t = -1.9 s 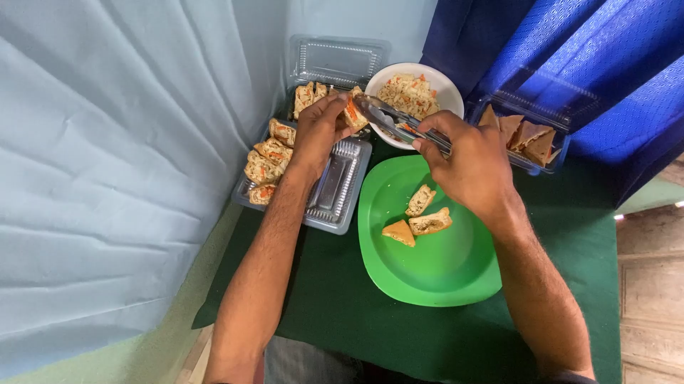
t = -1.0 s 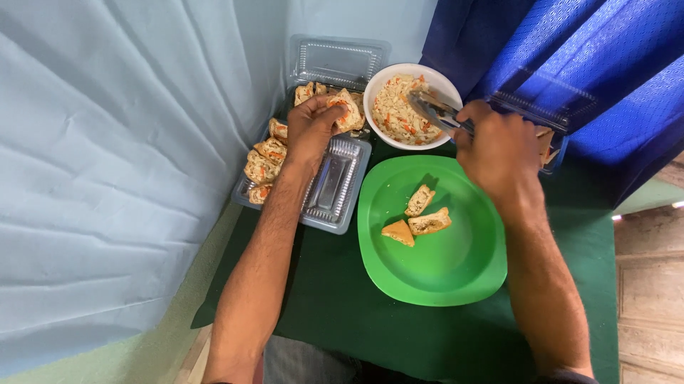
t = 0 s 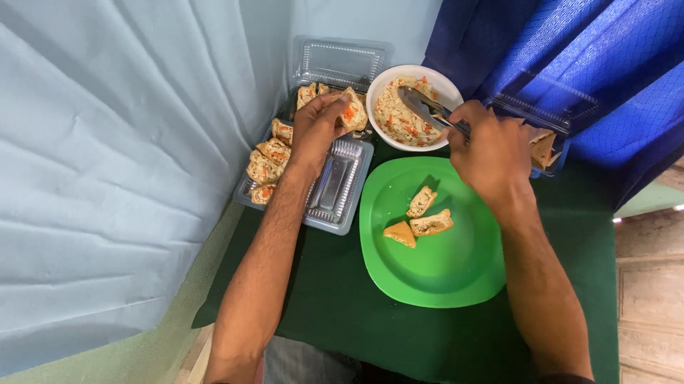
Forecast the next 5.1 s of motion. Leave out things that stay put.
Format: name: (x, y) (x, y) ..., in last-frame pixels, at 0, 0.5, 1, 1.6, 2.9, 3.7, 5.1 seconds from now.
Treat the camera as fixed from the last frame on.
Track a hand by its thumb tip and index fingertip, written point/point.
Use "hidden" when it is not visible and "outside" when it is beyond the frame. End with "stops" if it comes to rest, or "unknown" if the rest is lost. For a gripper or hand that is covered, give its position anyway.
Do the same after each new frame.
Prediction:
metal tongs: (440, 113) (408, 118) (405, 125) (416, 118) (451, 129) (450, 116) (433, 122)
left hand: (349, 96)/(348, 99) (348, 95)/(353, 100) (344, 90)/(353, 97) (343, 97)/(345, 97) (335, 88)/(341, 98) (339, 88)/(347, 97) (342, 88)/(351, 97)
right hand: (451, 131)/(459, 120) (430, 142)/(433, 129) (421, 142)/(424, 130) (434, 140)/(442, 127) (463, 146)/(467, 136) (463, 134)/(470, 119) (449, 137)/(457, 120)

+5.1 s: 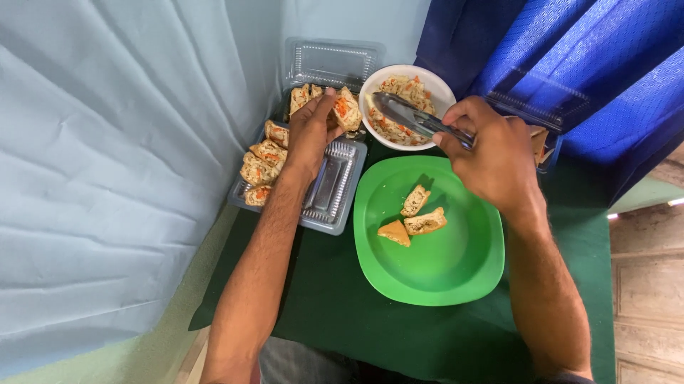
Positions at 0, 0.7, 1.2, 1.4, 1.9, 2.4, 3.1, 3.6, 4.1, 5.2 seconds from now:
metal tongs: (423, 122) (408, 124) (447, 109) (457, 111) (449, 122) (438, 124) (407, 125) (407, 114) (432, 108) (439, 123)
left hand: (333, 90)/(342, 98) (342, 95)/(349, 101) (343, 104)/(340, 105) (339, 106)/(337, 103) (336, 106)/(337, 104) (338, 100)/(341, 99) (339, 95)/(349, 102) (349, 100)/(353, 101) (346, 103)/(346, 104) (337, 104)/(339, 97)
right hand: (440, 136)/(447, 119) (423, 141)/(429, 123) (459, 126)/(470, 110) (467, 125)/(478, 110) (457, 139)/(465, 124) (450, 136)/(455, 123) (422, 142)/(429, 123) (421, 134)/(427, 105) (447, 125)/(455, 96) (447, 136)/(453, 115)

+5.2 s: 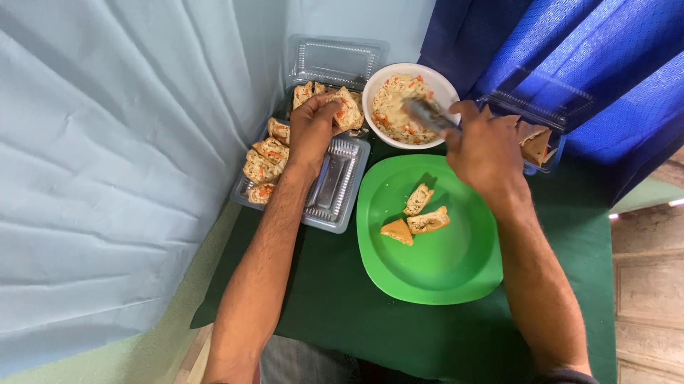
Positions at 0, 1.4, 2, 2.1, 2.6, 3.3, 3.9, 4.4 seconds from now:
metal tongs: (440, 122) (434, 114) (403, 128) (400, 129) (430, 108) (434, 120) (408, 127) (438, 110)
left hand: (339, 101)/(340, 95) (338, 95)/(346, 99) (344, 91)/(354, 103) (345, 92)/(356, 103) (345, 105)/(349, 101) (347, 101)/(347, 101) (343, 98)/(352, 101) (355, 103)/(351, 100)
right hand: (449, 134)/(454, 113) (451, 133)/(454, 115) (423, 147)/(421, 127) (421, 148)/(417, 128) (452, 130)/(453, 109) (451, 137)/(454, 120) (432, 146)/(430, 122) (459, 129)/(464, 110)

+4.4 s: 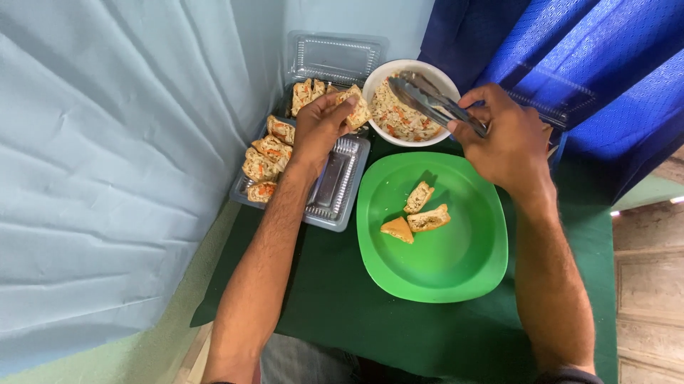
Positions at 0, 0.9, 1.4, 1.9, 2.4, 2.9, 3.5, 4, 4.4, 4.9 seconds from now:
metal tongs: (438, 106) (431, 113) (408, 122) (413, 115) (428, 110) (420, 124) (429, 109) (404, 123) (417, 112) (416, 115)
left hand: (355, 99)/(351, 96) (346, 91)/(352, 95) (347, 90)/(355, 96) (344, 90)/(353, 96) (351, 93)/(350, 100) (352, 97)/(344, 98) (348, 84)/(355, 98) (347, 83)/(357, 99) (358, 94)/(355, 102) (354, 101)/(351, 100)
right hand: (460, 125)/(464, 106) (447, 130)/(451, 112) (424, 141)/(426, 119) (440, 136)/(442, 113) (449, 129)/(453, 107) (433, 139)/(438, 119) (453, 126)/(458, 107) (426, 140)/(429, 118) (445, 134)/(449, 112) (443, 133)/(447, 112)

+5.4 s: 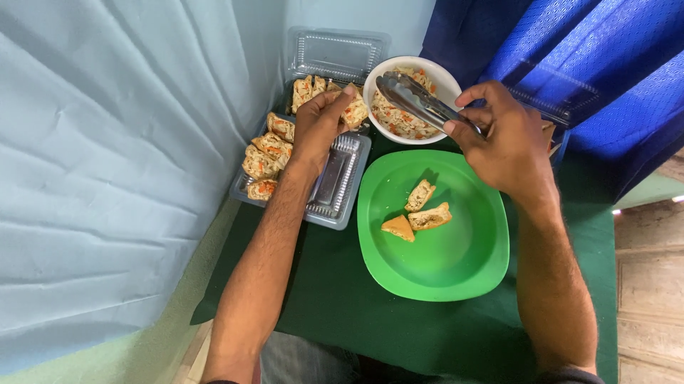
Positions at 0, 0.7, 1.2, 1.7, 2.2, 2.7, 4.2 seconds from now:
metal tongs: (430, 107) (435, 106) (446, 102) (444, 101) (434, 97) (437, 95) (434, 105)
stuffed fried tofu piece: (355, 109) (350, 106) (359, 100) (392, 81) (396, 89) (399, 90) (390, 83)
left hand: (355, 89)/(356, 100) (366, 101)/(351, 107) (343, 85)/(355, 95) (372, 61)/(388, 66) (384, 57)/(397, 73) (385, 61)/(398, 77) (372, 58)/(390, 70)
right hand: (452, 127)/(458, 104) (453, 126)/(464, 96) (457, 125)/(473, 92) (443, 123)/(456, 112) (435, 128)/(449, 100) (442, 132)/(447, 124) (441, 143)/(453, 141)

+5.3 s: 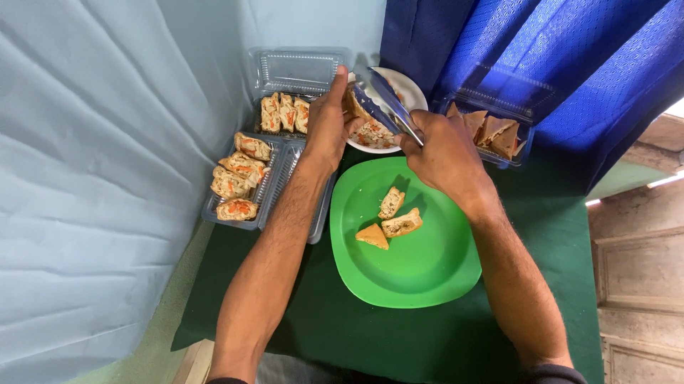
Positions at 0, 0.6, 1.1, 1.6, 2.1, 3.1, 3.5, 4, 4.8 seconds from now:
metal tongs: (391, 108) (400, 107) (389, 103) (400, 98) (389, 104) (389, 109) (408, 97) (393, 105) (391, 104)
left hand: (344, 71)/(366, 85) (341, 71)/(359, 81) (343, 73)/(366, 83) (336, 71)/(352, 72) (332, 68)/(352, 75) (325, 67)/(355, 82) (322, 66)/(345, 76) (340, 71)/(368, 84) (341, 73)/(369, 83)
right hand: (402, 141)/(411, 142) (410, 142)/(422, 142) (400, 135)/(405, 135) (416, 129)/(425, 141) (406, 131)/(415, 140) (402, 138)/(415, 145) (416, 128)/(420, 127) (406, 135)/(413, 139) (403, 134)/(412, 134)

